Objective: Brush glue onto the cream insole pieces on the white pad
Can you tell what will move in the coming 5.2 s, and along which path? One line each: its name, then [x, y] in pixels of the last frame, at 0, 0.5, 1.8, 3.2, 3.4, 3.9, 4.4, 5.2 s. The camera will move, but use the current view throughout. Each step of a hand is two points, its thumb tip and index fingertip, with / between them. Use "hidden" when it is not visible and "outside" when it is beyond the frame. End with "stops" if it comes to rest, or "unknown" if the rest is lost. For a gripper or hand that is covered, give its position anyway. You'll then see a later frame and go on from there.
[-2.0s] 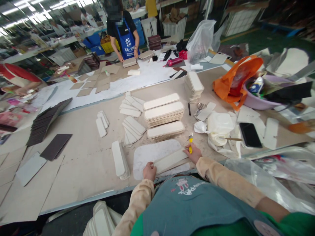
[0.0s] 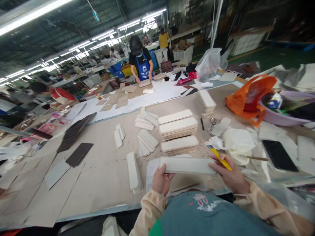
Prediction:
yellow-handled glue brush: [221, 160] [229, 156] [249, 146] [205, 133] [203, 132] [202, 134] [206, 135] [220, 157]
long cream insole piece: [188, 165] [189, 161] [208, 158] [181, 143] stops
left hand: [165, 164]/[166, 161] [169, 163]/[169, 159] [186, 162]/[187, 159] [166, 141]/[164, 146] [165, 142]/[163, 145] [165, 142]/[163, 146] [162, 142]/[161, 145] [172, 186]/[166, 179]
right hand: [212, 164]/[221, 161] [218, 160]/[227, 158] [239, 149]/[245, 148] [198, 134]/[204, 135] [195, 133]/[202, 134] [195, 135]/[200, 135] [200, 135]/[204, 137] [220, 160]/[216, 157]

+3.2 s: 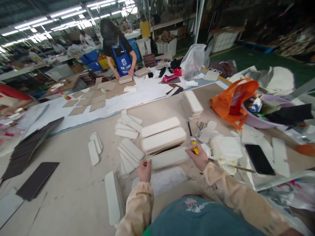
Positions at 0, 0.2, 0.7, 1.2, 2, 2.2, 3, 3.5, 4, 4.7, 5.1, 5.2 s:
yellow-handled glue brush: [195, 147] [192, 145] [191, 146] [196, 148] [212, 176] [211, 183] [181, 203] [169, 206] [192, 194] [201, 201] [181, 216] [175, 217]
left hand: [151, 160]/[149, 164] [150, 159]/[149, 164] [150, 159]/[148, 163] [146, 160]/[146, 162] [161, 212]/[154, 203] [163, 219]/[153, 205] [165, 220]/[158, 197] [164, 218]/[159, 198] [163, 215]/[159, 197] [164, 218]/[160, 198] stops
right hand: [187, 149]/[193, 149] [184, 147]/[191, 147] [184, 147]/[189, 147] [189, 149]/[193, 150] [212, 181]/[208, 176] [213, 186]/[207, 183] [182, 202]/[180, 204] [168, 204]/[169, 208] [191, 193]/[190, 195] [198, 204]/[197, 202] [179, 218]/[179, 217] [174, 220]/[174, 220]

